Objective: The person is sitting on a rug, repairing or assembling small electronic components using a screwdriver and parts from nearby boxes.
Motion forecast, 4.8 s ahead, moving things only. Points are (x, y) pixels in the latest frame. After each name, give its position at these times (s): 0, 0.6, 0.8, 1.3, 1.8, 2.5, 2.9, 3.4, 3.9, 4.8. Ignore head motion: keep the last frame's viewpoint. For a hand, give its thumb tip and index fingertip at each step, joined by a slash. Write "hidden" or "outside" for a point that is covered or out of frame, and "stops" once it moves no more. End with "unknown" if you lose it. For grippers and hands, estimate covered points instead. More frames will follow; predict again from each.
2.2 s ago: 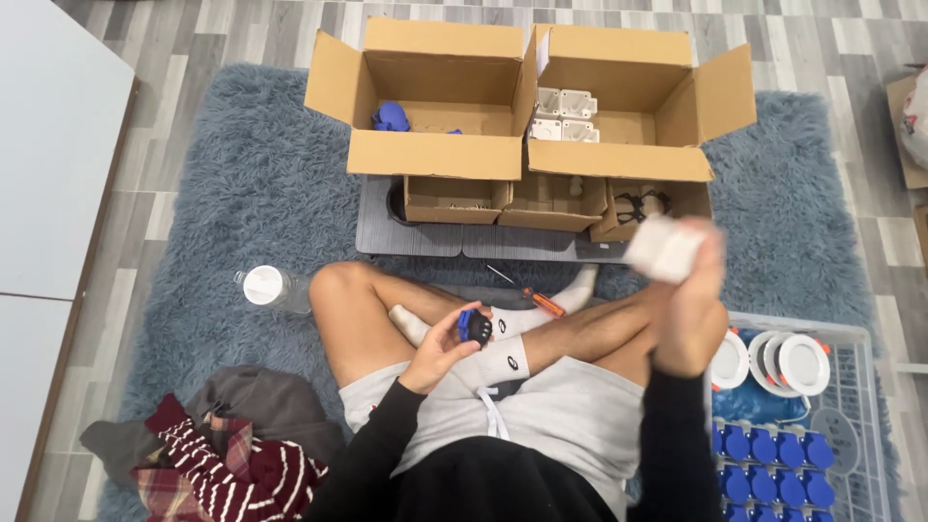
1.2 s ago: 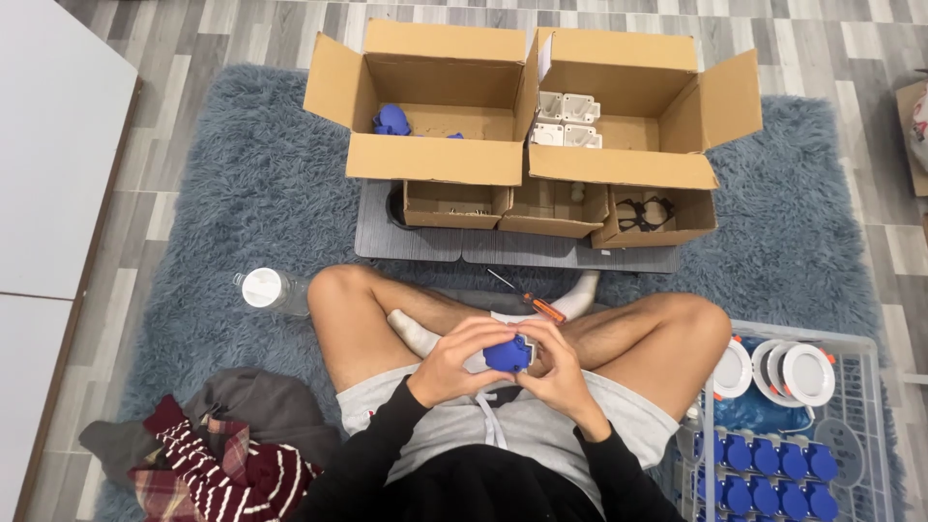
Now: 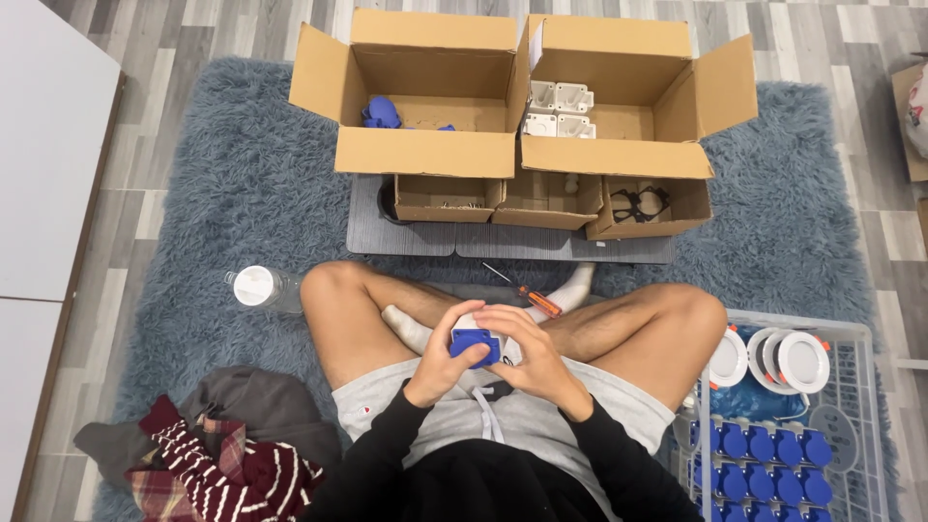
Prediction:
blue socket cover with flip lid: (474, 345) (460, 343) (455, 342) (455, 344) (462, 350) (459, 346) (457, 343) (451, 336) (453, 332) (460, 337)
left hand: (492, 349)/(483, 302) (475, 338)/(472, 309) (465, 331)/(467, 309) (465, 334)/(467, 309) (478, 347)/(477, 319) (474, 339)/(472, 315) (472, 335)/(472, 311) (461, 322)/(466, 303) (462, 321)/(465, 302) (477, 329)/(472, 305)
right hand: (474, 356)/(475, 321) (477, 367)/(467, 313) (495, 344)/(487, 294) (519, 210)/(531, 201) (519, 194)/(520, 207) (526, 212)/(527, 200) (540, 198)/(532, 182) (512, 278)/(509, 263) (491, 334)/(486, 320) (492, 334)/(491, 324)

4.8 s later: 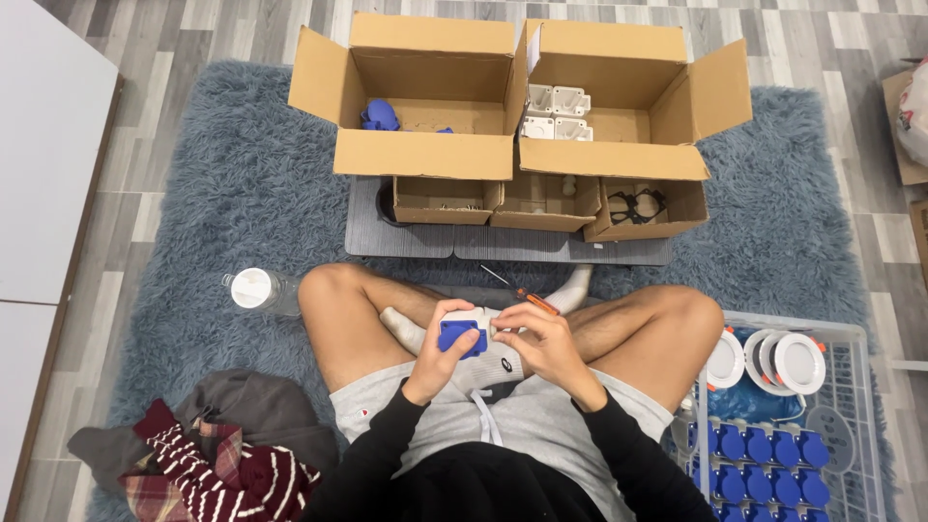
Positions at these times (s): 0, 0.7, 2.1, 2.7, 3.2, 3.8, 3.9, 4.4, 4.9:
blue socket cover with flip lid: (461, 338) (491, 356) (484, 262) (491, 249) (488, 249) (489, 243) (488, 241) (490, 233) (492, 226)
white plastic socket housing: (473, 320) (487, 331) (488, 276) (485, 264) (481, 264) (479, 256) (478, 254) (477, 242) (480, 236)
orange-handled screwdriver: (531, 297) (531, 297) (527, 297) (527, 299) (594, 305) (537, 190) (509, 173) (471, 127) (474, 124)
left hand: (478, 330)/(472, 306) (514, 360)/(490, 317) (505, 281)/(483, 242) (512, 267)/(484, 232) (509, 264)/(479, 232) (503, 252)/(478, 223) (505, 251)/(476, 223) (505, 240)/(477, 214) (507, 235)/(476, 210)
right hand: (493, 335)/(492, 325) (507, 311)/(497, 332) (531, 321)/(531, 299) (529, 314)/(526, 300) (614, 304)/(625, 289) (575, 220)/(613, 203) (545, 207)/(580, 185) (513, 174)/(531, 143) (515, 176)/(535, 147)

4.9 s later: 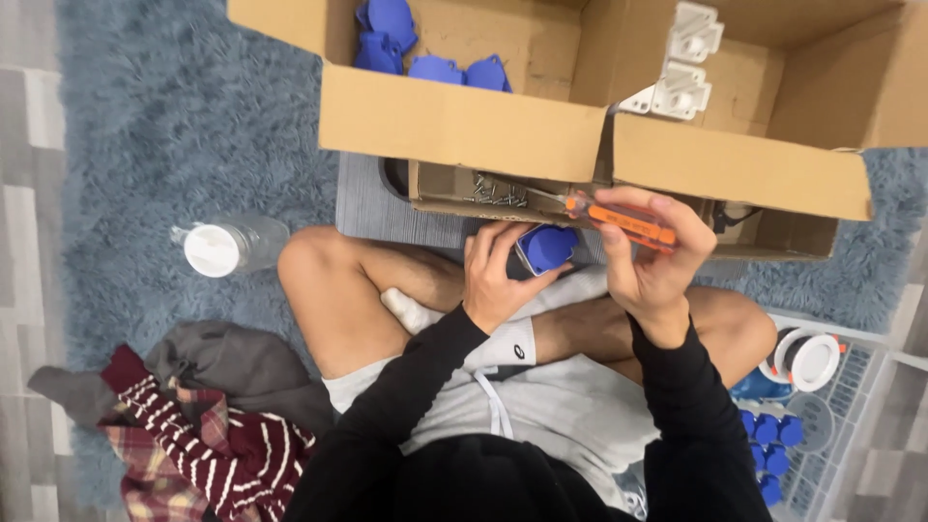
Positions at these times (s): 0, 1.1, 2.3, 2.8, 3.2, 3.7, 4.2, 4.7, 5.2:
blue socket cover with flip lid: (548, 248) (580, 285) (580, 285) (564, 265) (569, 264) stops
white plastic socket housing: (531, 264) (565, 300) (565, 300) (552, 279) stops
orange-handled screwdriver: (597, 213) (728, 409) (759, 426) (760, 351) (740, 339) (719, 331) (715, 338) (711, 331) (711, 350)
small metal screw: hidden (540, 333) hidden (622, 363) (625, 362) hidden hidden hidden hidden
left hand: (567, 264)/(531, 224) (520, 307)/(526, 287) (573, 386)/(580, 355) (576, 298)/(572, 254) (575, 276)/(583, 253) (571, 288)/(585, 262) stops
right hand: (613, 227)/(663, 200) (779, 431)/(839, 417) (773, 426)/(915, 410) (757, 338)/(897, 351) (743, 332)/(861, 304) (699, 325)/(778, 278) (679, 320)/(746, 281) (669, 318)/(735, 283) (729, 341)/(773, 290)

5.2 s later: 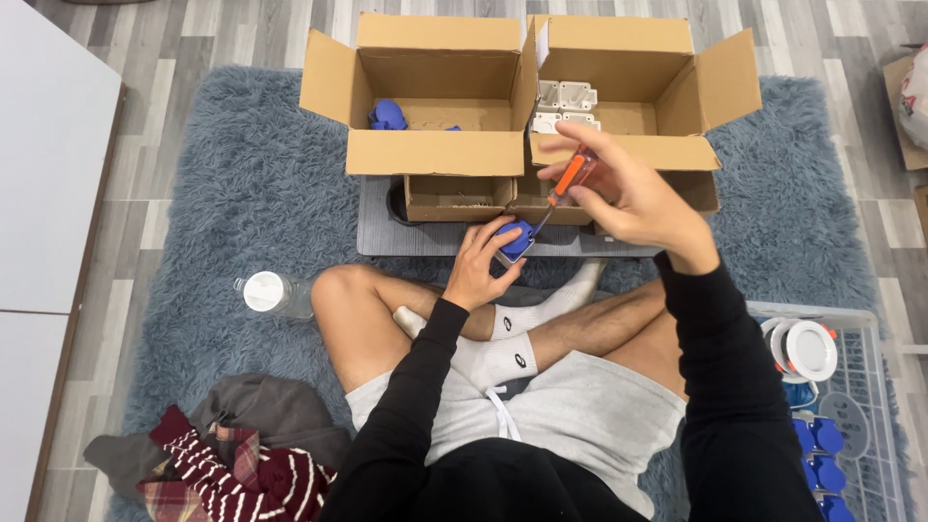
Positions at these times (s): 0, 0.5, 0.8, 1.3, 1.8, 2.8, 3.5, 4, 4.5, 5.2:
right hand: (577, 187)/(559, 122) (538, 178)/(548, 133) (567, 196)/(541, 128) (539, 192)/(555, 132) (558, 203)/(540, 144) (550, 200)/(542, 147) (565, 206)/(539, 150) (535, 196)/(532, 147) (546, 215)/(539, 157) (579, 183)/(616, 136)

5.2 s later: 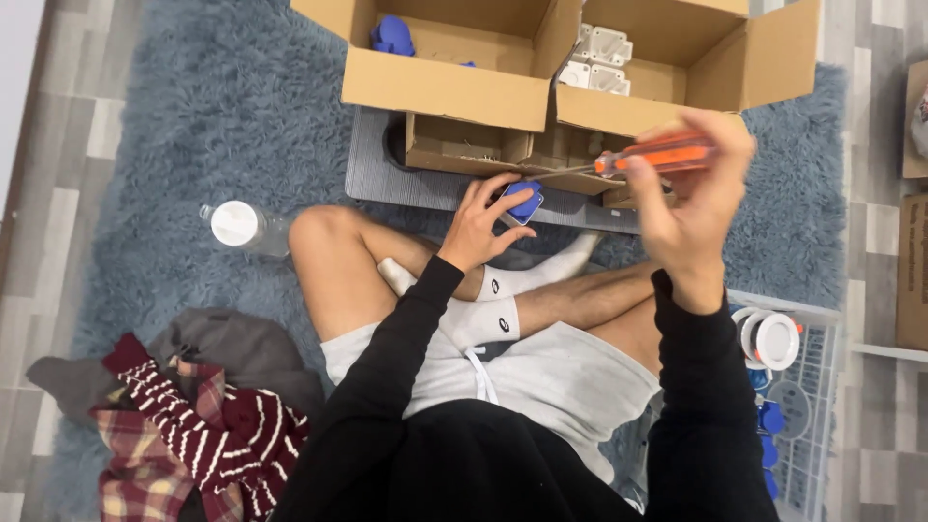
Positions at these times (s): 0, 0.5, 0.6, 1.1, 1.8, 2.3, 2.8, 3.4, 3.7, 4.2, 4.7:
orange-handled screwdriver: (624, 162) (544, 147) (541, 148) (566, 152) (629, 203) (636, 251) (601, 297) (603, 293) (608, 290) (652, 281) (689, 210)
small metal screw: hidden hidden hidden hidden (484, 169) (487, 218) (472, 271) (476, 268) (471, 266) (513, 300) (564, 221)
left hand: (537, 231)/(533, 189) (539, 230)/(536, 189) (539, 229)/(535, 189) (543, 235)/(530, 188) (483, 174)/(485, 153) (482, 224)/(484, 211) (456, 270)/(459, 258) (461, 268)/(467, 257) (466, 267)/(470, 257) (515, 321)/(517, 295) (546, 232)/(546, 183)
right hand: (632, 155)/(692, 106) (542, 152)/(569, 132) (536, 154)/(562, 132) (568, 156)/(602, 135) (654, 210)/(698, 199) (666, 259)/(705, 248) (625, 304)/(652, 293) (625, 303)/(655, 295) (628, 299)/(661, 290) (683, 280)/(727, 249) (707, 208)/(801, 165)

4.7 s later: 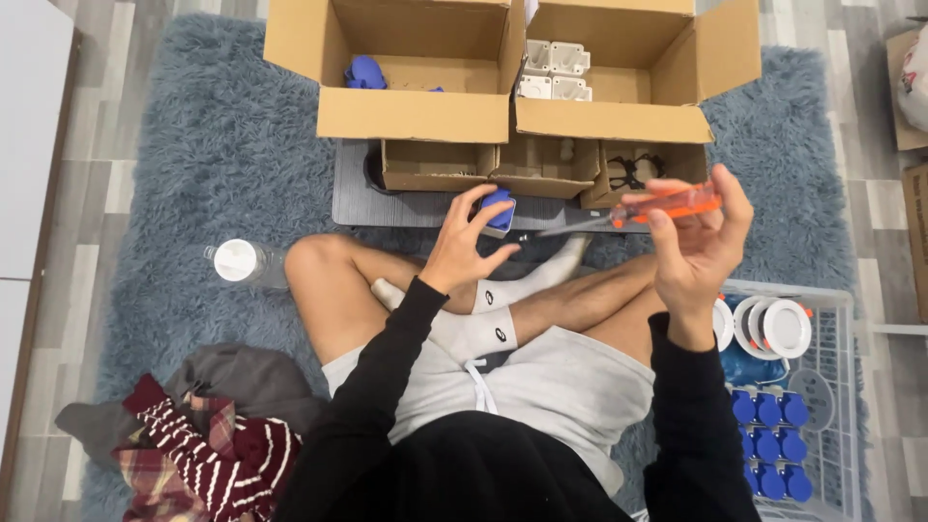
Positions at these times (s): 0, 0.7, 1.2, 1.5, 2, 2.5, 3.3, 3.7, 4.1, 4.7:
orange-handled screwdriver: (635, 216) (588, 183) (558, 188) (561, 183) (553, 196) (548, 187) stops
small metal screw: (522, 238) (509, 218) hidden hidden hidden hidden hidden hidden hidden hidden
right hand: (653, 212)/(726, 165) (598, 184)/(640, 136) (566, 192)/(590, 123) (536, 179)/(565, 125) (567, 198)/(548, 131) (527, 181)/(542, 131) (520, 189)/(541, 135) (550, 203)/(542, 129) (516, 185)/(545, 137) (534, 199)/(534, 137)

